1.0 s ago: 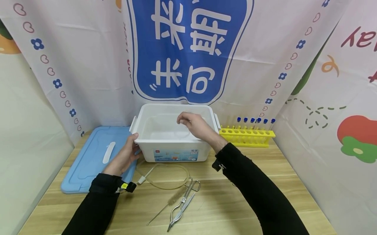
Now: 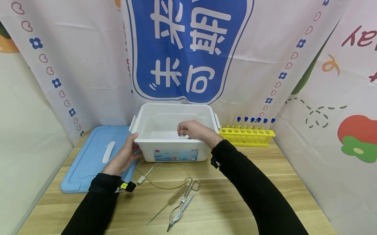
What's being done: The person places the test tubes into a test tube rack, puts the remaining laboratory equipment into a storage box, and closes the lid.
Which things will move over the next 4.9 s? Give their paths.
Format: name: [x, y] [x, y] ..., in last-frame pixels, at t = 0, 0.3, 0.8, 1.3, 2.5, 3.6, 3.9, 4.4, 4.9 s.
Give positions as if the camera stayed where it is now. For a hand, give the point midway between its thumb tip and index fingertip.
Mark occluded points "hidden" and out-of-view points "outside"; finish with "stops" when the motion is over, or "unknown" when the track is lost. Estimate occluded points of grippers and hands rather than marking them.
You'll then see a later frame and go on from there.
white plastic storage box: [175, 133] [175, 133] [175, 133] [175, 133] [175, 133] [175, 133] [175, 132] [182, 132] [183, 132]
right hand: [175, 133] [176, 136] [179, 143] [174, 136] [193, 115] [207, 119] [210, 121] [215, 122] [216, 122]

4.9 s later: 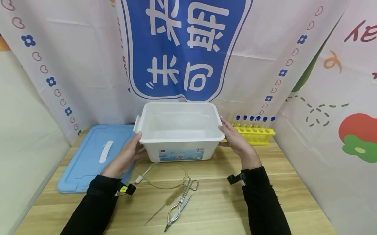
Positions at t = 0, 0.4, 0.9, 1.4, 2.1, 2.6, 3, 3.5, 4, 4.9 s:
yellow rubber tubing with white stopper: [165, 176] [165, 176] [165, 176] [165, 176] [165, 176] [172, 178] [171, 180] [172, 180] [173, 174] [174, 171]
left hand: [138, 131] [139, 136] [145, 162] [156, 175] [162, 176] [164, 176] [161, 172] [162, 174] [162, 165] [162, 160]

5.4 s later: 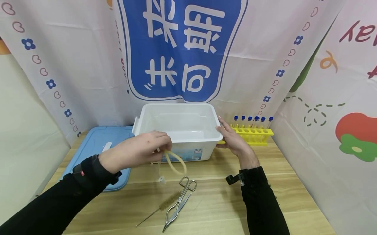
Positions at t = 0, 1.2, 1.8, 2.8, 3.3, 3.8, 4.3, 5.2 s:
yellow rubber tubing with white stopper: [170, 163] [168, 119] [167, 109] [169, 122] [168, 132] [167, 136] [168, 136] [177, 130]
left hand: [160, 152] [157, 107] [156, 100] [156, 117] [156, 128] [155, 135] [156, 135] [163, 130]

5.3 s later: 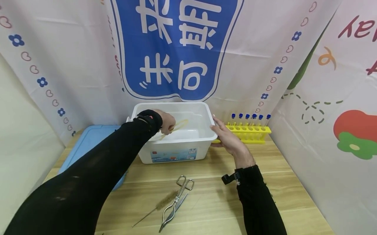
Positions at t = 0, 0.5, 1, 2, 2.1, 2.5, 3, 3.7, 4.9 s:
left hand: [160, 127] [162, 132] [169, 135] [165, 130] [165, 130] [159, 133] [163, 147] [168, 170] [163, 197]

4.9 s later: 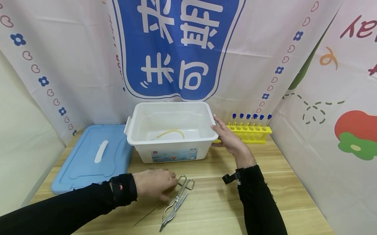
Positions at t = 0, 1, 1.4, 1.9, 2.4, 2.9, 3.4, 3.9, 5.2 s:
test tube brush with wire handle: [156, 208] [170, 186] [175, 175] [176, 164] [177, 150] [171, 142] [167, 129] [165, 119] [158, 130]
left hand: [164, 197] [164, 186] [167, 179] [170, 168] [173, 156] [176, 142] [175, 123] [170, 112] [160, 131]

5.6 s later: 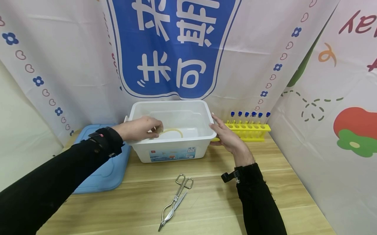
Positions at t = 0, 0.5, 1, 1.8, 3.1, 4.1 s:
left hand: [155, 135] [154, 139] [155, 141] [158, 136] [171, 145] [175, 181]

